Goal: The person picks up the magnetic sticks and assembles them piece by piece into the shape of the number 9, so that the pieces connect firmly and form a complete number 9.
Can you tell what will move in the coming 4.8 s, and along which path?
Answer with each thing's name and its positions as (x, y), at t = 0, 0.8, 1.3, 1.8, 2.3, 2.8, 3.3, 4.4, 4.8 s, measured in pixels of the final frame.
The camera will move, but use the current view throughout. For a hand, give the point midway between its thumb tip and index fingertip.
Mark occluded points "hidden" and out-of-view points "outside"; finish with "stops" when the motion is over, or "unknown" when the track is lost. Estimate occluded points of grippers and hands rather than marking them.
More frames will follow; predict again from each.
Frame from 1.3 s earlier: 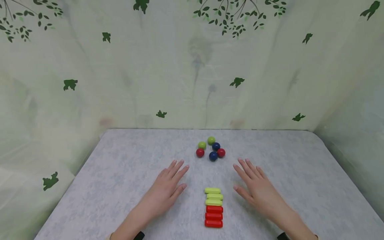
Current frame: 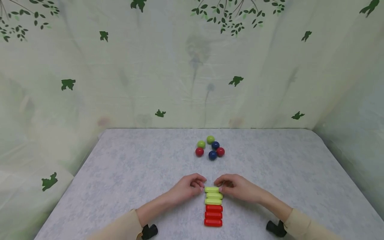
light green magnetic stick: (212, 190) (212, 188) (212, 188) (210, 178) (209, 168) stops
red magnetic ball: (221, 152) (221, 152) (221, 152) (221, 152) (221, 152) (221, 152) (220, 152) (222, 163) (219, 167)
left hand: (199, 186) (203, 188) (202, 188) (200, 179) (199, 167) stops
right hand: (211, 187) (210, 188) (209, 186) (208, 178) (207, 168) (208, 167) (217, 152) (217, 162) (213, 167)

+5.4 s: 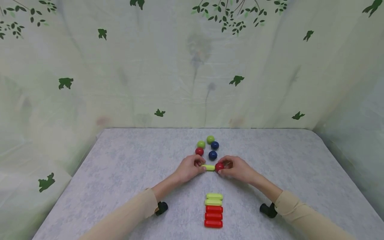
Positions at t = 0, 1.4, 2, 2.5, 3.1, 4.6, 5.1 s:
red magnetic ball: (199, 152) (197, 162) (198, 168) stops
left hand: (199, 165) (192, 162) (192, 167) (193, 166) (205, 186) (206, 195) (204, 195)

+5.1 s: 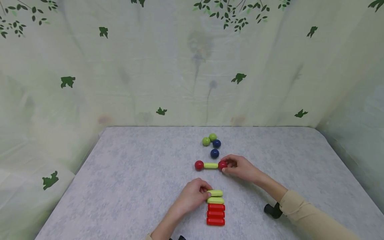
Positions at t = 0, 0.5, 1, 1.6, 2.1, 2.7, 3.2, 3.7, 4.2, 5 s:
light green magnetic stick: (215, 193) (209, 189) (197, 174) (192, 173) (196, 174) (192, 172) (194, 171) (197, 173) (198, 175) (199, 178)
left hand: (206, 193) (200, 188) (188, 175) (184, 174) (186, 174) (185, 173) (188, 173) (192, 176) (192, 177) (193, 179)

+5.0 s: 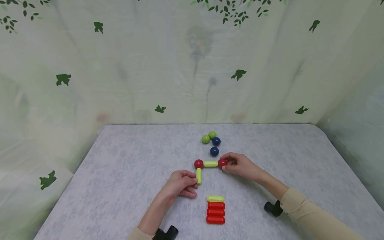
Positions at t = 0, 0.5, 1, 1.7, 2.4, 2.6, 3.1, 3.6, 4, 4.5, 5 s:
dark blue magnetic ball: (214, 151) (214, 151) (214, 151) (215, 151) (211, 149) (209, 148) (205, 151) (198, 168) (196, 186) stops
left hand: (192, 178) (189, 168) (197, 151) (209, 150) (206, 148) (204, 147) (201, 151) (194, 167) (192, 183) (192, 186) (193, 187)

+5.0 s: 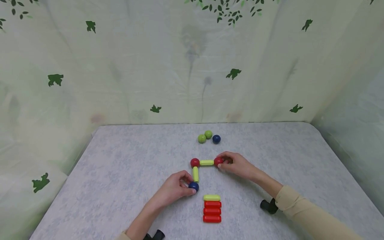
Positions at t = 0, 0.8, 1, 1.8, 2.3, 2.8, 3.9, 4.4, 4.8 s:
right hand: (212, 162) (212, 163) (212, 163) (212, 163) (212, 161) (217, 163) (209, 194) (208, 197) (209, 198)

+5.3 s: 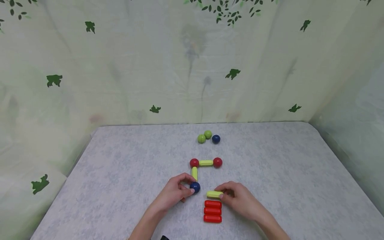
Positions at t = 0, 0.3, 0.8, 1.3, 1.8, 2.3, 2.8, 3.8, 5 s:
light green magnetic stick: (215, 195) (215, 191) (211, 188) stops
red magnetic stick: (213, 204) (213, 204) (213, 204) (213, 204) (213, 204) (213, 204) (213, 202) (224, 176) (220, 175)
right hand: (211, 194) (211, 190) (206, 187) (204, 186) (213, 188) (209, 205) (208, 203) (218, 178) (215, 174)

